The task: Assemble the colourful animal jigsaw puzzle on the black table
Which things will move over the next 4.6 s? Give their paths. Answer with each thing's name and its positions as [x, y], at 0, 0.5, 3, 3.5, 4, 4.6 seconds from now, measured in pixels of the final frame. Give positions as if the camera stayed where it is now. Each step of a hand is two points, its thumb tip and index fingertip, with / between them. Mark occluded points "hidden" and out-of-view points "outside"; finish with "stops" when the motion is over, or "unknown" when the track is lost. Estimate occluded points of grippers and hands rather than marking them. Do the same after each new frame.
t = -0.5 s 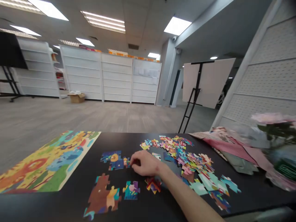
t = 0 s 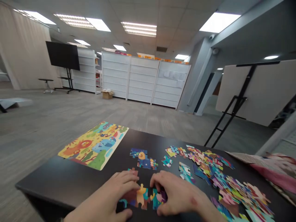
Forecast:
brown bear puzzle section: [136, 196] [138, 195] hidden [140, 188] [137, 187] [135, 186]
teal and purple puzzle piece: [158, 199] [162, 203] hidden [165, 207] stops
turquoise leaf-patterned puzzle piece: hidden hidden hidden [176, 152] [124, 198] [115, 199]
left hand: [126, 216]/[142, 193] [132, 204]/[145, 195] unknown
right hand: [160, 214]/[153, 191] outside/[164, 201] [191, 190]/[190, 183] [177, 156]/[172, 148] [124, 212]/[117, 193] [140, 202]/[137, 190]

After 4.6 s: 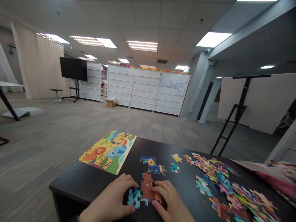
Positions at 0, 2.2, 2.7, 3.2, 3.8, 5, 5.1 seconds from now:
turquoise leaf-patterned puzzle piece: [134, 197] hidden hidden hidden [132, 191] stops
navy and brown puzzle piece: hidden outside [179, 180] [144, 170] [144, 170] [145, 168] [145, 167]
right hand: [154, 202]/[151, 192] outside [184, 188]/[179, 179] [151, 178]/[145, 176] [153, 176]/[144, 177] [164, 169]/[157, 164] [162, 171]/[157, 165]

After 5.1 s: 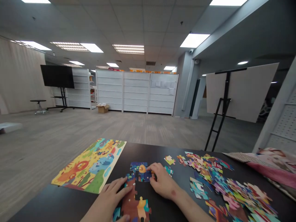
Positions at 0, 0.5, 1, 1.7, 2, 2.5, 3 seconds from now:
brown bear puzzle section: [134, 204] [134, 200] [134, 198] [135, 194] stops
left hand: [128, 219]/[133, 188] [130, 216]/[131, 180] [127, 218]/[132, 177] [132, 212]/[136, 179] [138, 207]/[138, 176] [138, 199]/[141, 177] [135, 198]/[139, 177]

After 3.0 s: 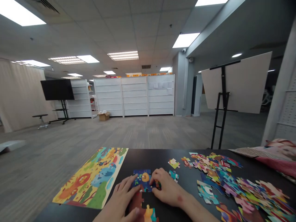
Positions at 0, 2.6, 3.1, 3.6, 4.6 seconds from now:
dark blue puzzle section with orange figure: [144, 179] [150, 179] stops
brown bear puzzle section: [140, 208] hidden hidden [146, 203] [146, 203]
purple and blue puzzle piece: hidden hidden [234, 161] [229, 154] [134, 183]
right hand: [155, 189]/[151, 187] outside/[209, 221] [231, 156]/[228, 158] [222, 143]/[230, 150] [151, 166]/[148, 168]

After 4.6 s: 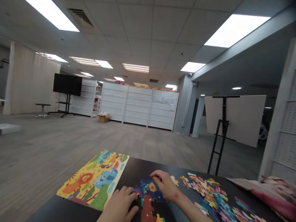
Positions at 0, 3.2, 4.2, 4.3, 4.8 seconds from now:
purple and blue puzzle piece: [137, 192] [157, 198] hidden hidden [152, 186]
blue patterned puzzle piece: hidden [244, 210] [163, 195] [165, 198] [156, 206]
teal multicoloured puzzle piece: hidden hidden [165, 206] [169, 210] outside
left hand: [135, 208]/[140, 200] [145, 193]/[143, 186] [146, 198]/[143, 189] [145, 199]/[143, 190] [152, 208]/[146, 212]
right hand: [154, 178]/[150, 180] [238, 210]/[239, 208] [165, 197]/[160, 188] [167, 198]/[162, 192] [155, 206]/[151, 213]

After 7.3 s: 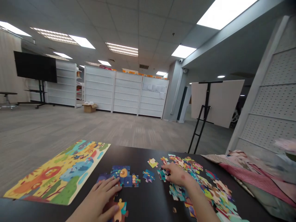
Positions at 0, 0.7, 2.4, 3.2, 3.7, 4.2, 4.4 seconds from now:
teal puzzle piece with white patch: [162, 175] [152, 183] [152, 200] [152, 206] [152, 206] [152, 206] [156, 210]
purple, white and teal puzzle piece: hidden hidden [154, 191] [156, 199] [158, 206] [165, 214] outside
left hand: [117, 205]/[123, 188] [118, 207]/[123, 189] outside outside outside outside/[146, 216] outside/[155, 220]
right hand: [170, 180]/[161, 170] [156, 183]/[153, 175] [143, 176]/[139, 171] [158, 180]/[155, 176] [160, 214]/[161, 205] [168, 211]/[163, 201] [175, 205]/[169, 203]

